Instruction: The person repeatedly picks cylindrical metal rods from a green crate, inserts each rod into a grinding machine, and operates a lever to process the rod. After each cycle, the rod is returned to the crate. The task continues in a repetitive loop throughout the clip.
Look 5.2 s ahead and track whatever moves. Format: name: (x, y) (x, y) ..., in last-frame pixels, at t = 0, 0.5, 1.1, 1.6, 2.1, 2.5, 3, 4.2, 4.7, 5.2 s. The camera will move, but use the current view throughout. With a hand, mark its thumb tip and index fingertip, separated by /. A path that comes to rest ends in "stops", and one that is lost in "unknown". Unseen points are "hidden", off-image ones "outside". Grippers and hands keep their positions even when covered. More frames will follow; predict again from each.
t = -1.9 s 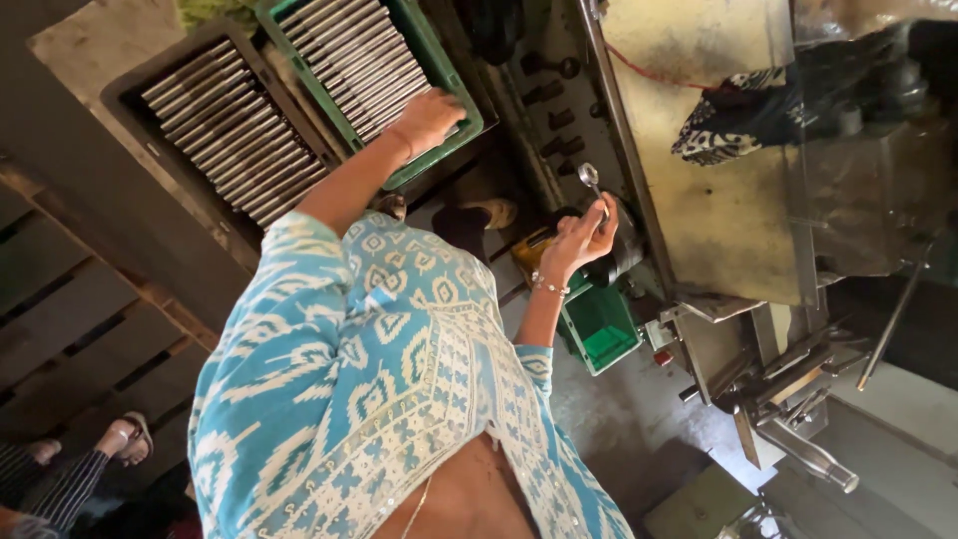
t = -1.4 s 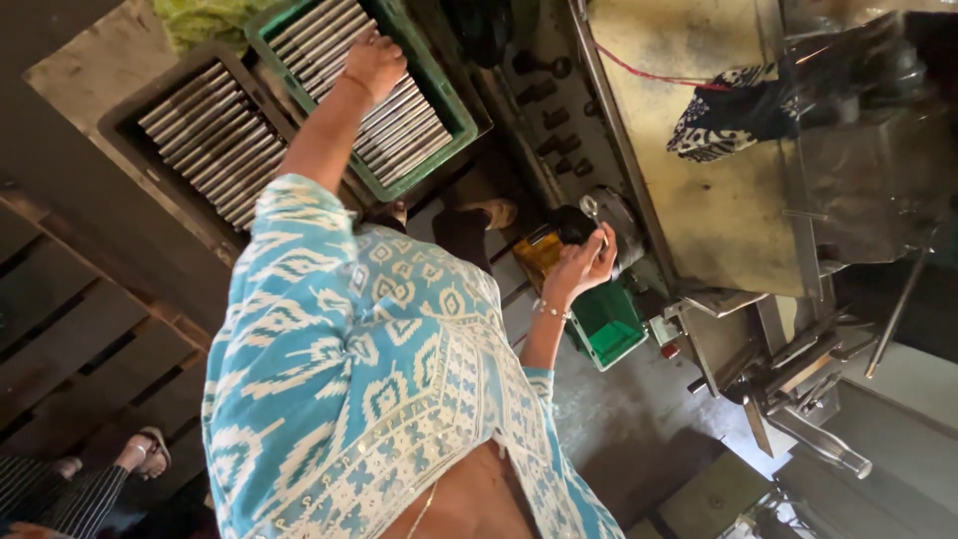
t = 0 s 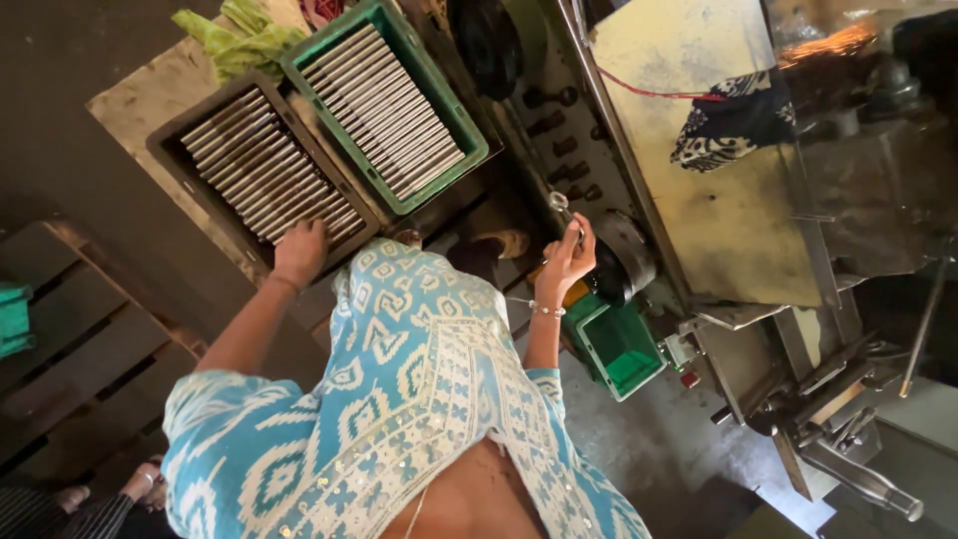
ring-headed metal drive clamp: (564, 211) (556, 214) (540, 188) (547, 220) (548, 197) (564, 225) (602, 212) (880, 41) (886, 2) (928, 3)
cylindrical steel rod: (320, 228) (317, 237) (504, 185) (517, 214) (494, 206) (529, 222) (540, 221) (821, 98) (830, 58) (879, 44)
cylindrical steel rod: hidden hidden hidden hidden hidden hidden hidden (957, 32) (957, 32) outside
long metal machine lever: (925, 329) (925, 329) (925, 329) (925, 329) (925, 329) (925, 329) (925, 329) (933, 304) (913, 315) (913, 315)
left hand: (330, 230)/(323, 213) (320, 241)/(310, 246) (525, 198)/(541, 166) (545, 243)/(553, 208) (564, 207)/(550, 203) (586, 244)/(576, 228) (622, 235)/(615, 224) (936, 48)/(918, 46) (927, 4)/outside outside
right hand: (574, 222)/(573, 214) (564, 227)/(563, 219) (557, 211)/(555, 198) (574, 231)/(553, 233) (562, 230)/(563, 230) (585, 256)/(592, 244) (605, 252)/(592, 255) outside/(940, 347) (943, 356)/(895, 372) (942, 364)/(908, 371)

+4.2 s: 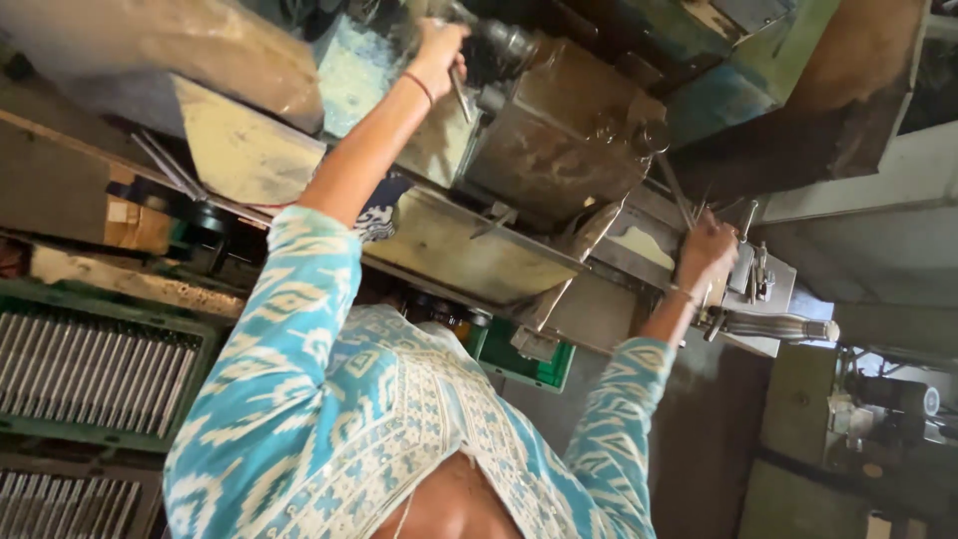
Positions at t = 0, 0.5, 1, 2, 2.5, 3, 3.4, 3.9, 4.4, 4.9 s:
ring-headed metal drive clamp: (436, 25) outside outside outside outside hidden hidden hidden hidden hidden
ring-headed metal drive clamp: hidden outside outside outside outside (337, 69) (289, 155) (110, 326) (63, 410) outside
cylindrical steel rod: (457, 84) (437, 45) (459, 11) outside outside (455, 7) (455, 7) hidden hidden hidden
cylindrical steel rod: (463, 19) (463, 19) (483, 5) outside outside (456, 6) (296, 147) (88, 346) (16, 450) outside
long metal machine lever: (677, 195) (680, 201) (683, 199) (680, 205) (684, 208) stops
left hand: (480, 4)/(470, 8) outside outside outside outside outside (328, 159)/(314, 171) (132, 291)/(124, 332) (75, 381)/(43, 413) outside/(4, 416)
right hand: (709, 196)/(710, 224) (721, 227)/(704, 258) (730, 229)/(715, 248) (724, 233)/(706, 252) (715, 251)/(716, 257) (565, 349)/(550, 345) (546, 339)/(528, 337) (174, 314)/(174, 330) (87, 365)/(101, 383) outside

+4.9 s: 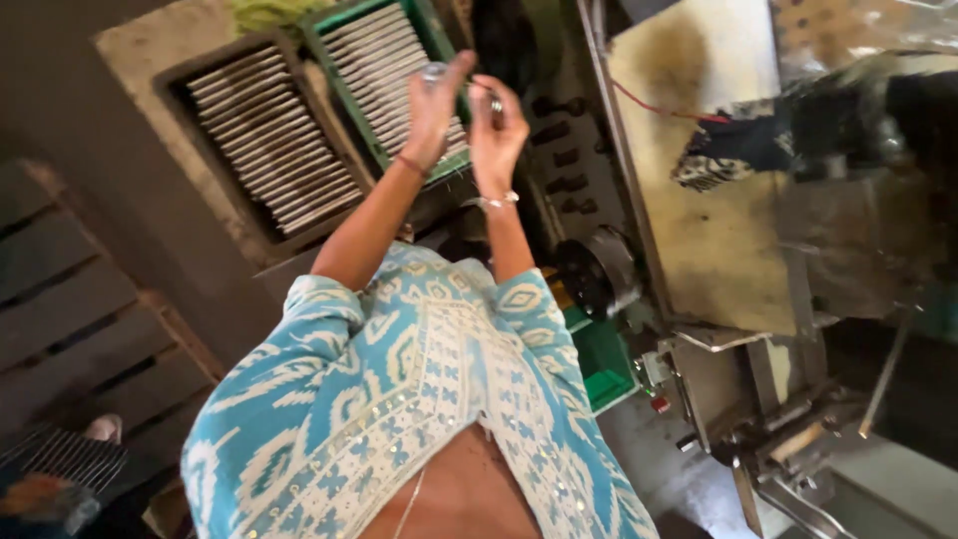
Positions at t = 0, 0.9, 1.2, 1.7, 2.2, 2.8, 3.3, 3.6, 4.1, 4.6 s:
ring-headed metal drive clamp: (442, 75) (562, 178) (549, 176) (535, 176) (522, 184) (517, 156) (508, 203) (515, 166) (530, 193) (546, 209)
cylindrical steel rod: hidden hidden (312, 200) (312, 195) (306, 181) (470, 189) (489, 201) (500, 165) (508, 194) (501, 223)
left hand: (471, 44)/(461, 76) (327, 196)/(322, 195) (297, 208)/(297, 203) (300, 200)/(298, 195) (325, 185)/(318, 178) (504, 169)/(518, 143) (504, 220)/(511, 191) (530, 185)/(518, 170) (552, 212)/(541, 198) (565, 229)/(558, 218)
right hand: (479, 76)/(480, 63) (577, 193)/(576, 187) (564, 192)/(564, 186) (551, 190)/(552, 182) (534, 201)/(535, 192) (533, 189)/(538, 179) (532, 206)/(511, 207) (560, 198)/(529, 209) (553, 229)/(559, 227) (554, 251)/(548, 250)

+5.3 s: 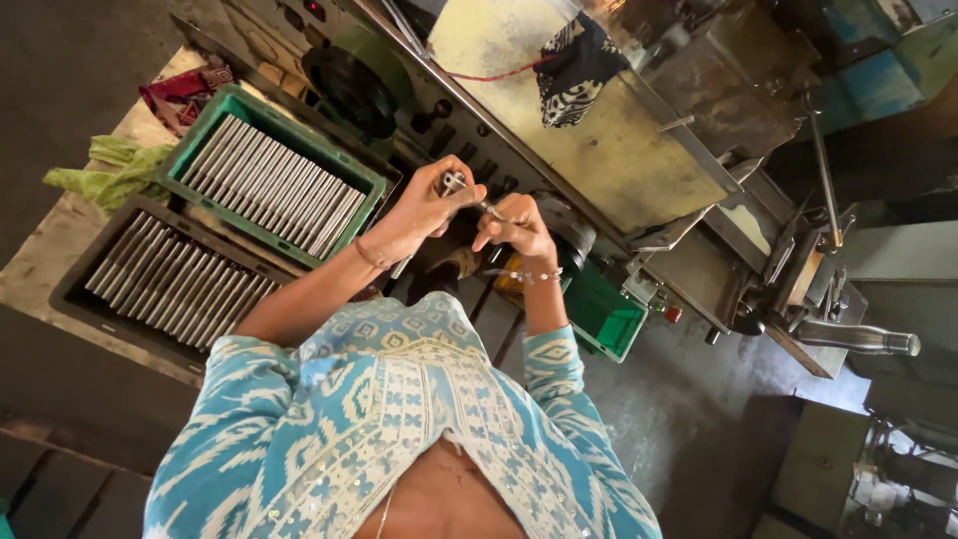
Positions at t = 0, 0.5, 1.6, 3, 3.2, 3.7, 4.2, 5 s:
ring-headed metal drive clamp: (460, 187) (419, 157) outside outside outside outside outside outside
cylindrical steel rod: (424, 229) (383, 203) outside outside outside outside outside outside
long metal machine lever: (825, 178) (825, 178) (841, 151) (830, 159) stops
left hand: (481, 191)/(467, 195) (432, 156)/(420, 157) outside outside outside outside outside outside
right hand: (488, 229)/(479, 242) (492, 204)/(524, 222) (880, 169)/(867, 185) (878, 181)/(846, 204) (872, 186)/(841, 207) (883, 180)/(851, 204) stops

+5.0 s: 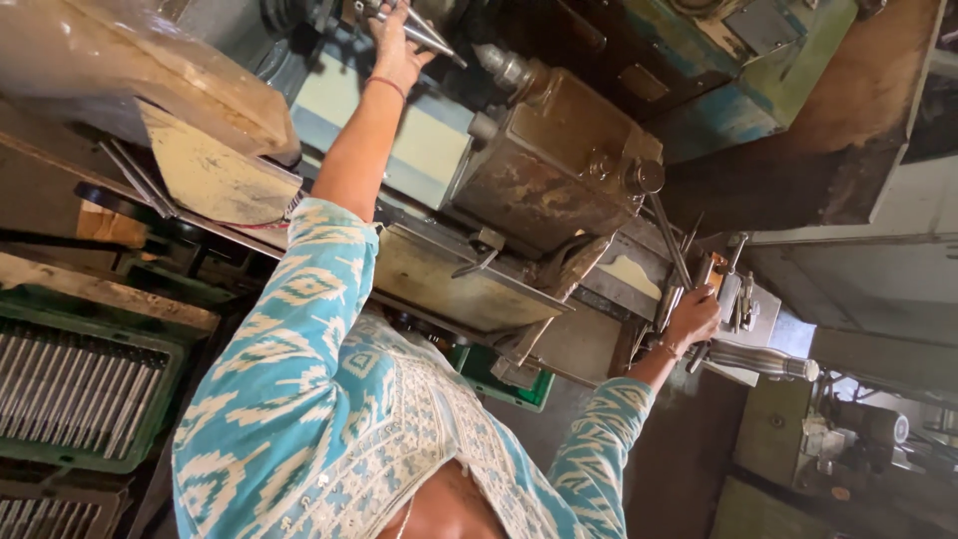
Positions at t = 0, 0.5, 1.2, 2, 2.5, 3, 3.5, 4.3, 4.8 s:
ring-headed metal drive clamp: (380, 7) (369, 5) (217, 164) (42, 346) outside outside outside (172, 379) (170, 389)
cylindrical steel rod: (415, 33) (415, 26) (439, 44) (38, 353) outside outside (18, 443) hidden hidden
cylindrical steel rod: (428, 36) (434, 23) (454, 43) hidden hidden hidden hidden hidden hidden
left hand: outside outside outside/(427, 6) (67, 328)/(55, 347) outside outside (22, 421)/(13, 419) outside outside
right hand: (722, 270)/(697, 292) (713, 274)/(693, 293) (589, 350)/(570, 347) (278, 339)/(276, 342) outside outside outside (199, 382)/(201, 365) (193, 395)/(200, 375)

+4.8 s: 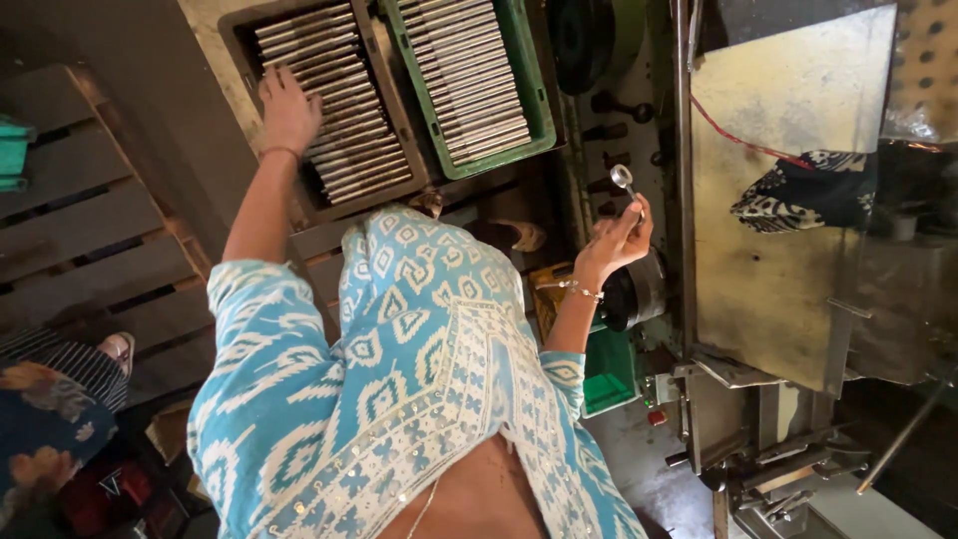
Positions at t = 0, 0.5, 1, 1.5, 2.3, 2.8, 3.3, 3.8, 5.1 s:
ring-headed metal drive clamp: (626, 184) (618, 194) (581, 179) (584, 159) (592, 184) (604, 219) (625, 240) (603, 231) (625, 163)
cylindrical steel rod: (313, 60) (315, 49) (387, 92) (534, 187) (530, 201) (581, 218) (571, 250) (551, 245) (562, 206)
left hand: (331, 81)/(288, 32) (304, 63)/(289, 37) (378, 47)/(382, 65) (571, 166)/(583, 154) (604, 202)/(590, 194) (620, 246)/(611, 226) (645, 263)/(630, 248) (629, 255)/(614, 240) (626, 155)/(618, 153)
right hand: (639, 204)/(635, 194) (628, 212)/(626, 203) (596, 195)/(595, 186) (600, 187)/(597, 176) (603, 214)/(612, 212) (613, 255)/(620, 239) (619, 308)/(645, 329) (603, 282)/(628, 294) unknown

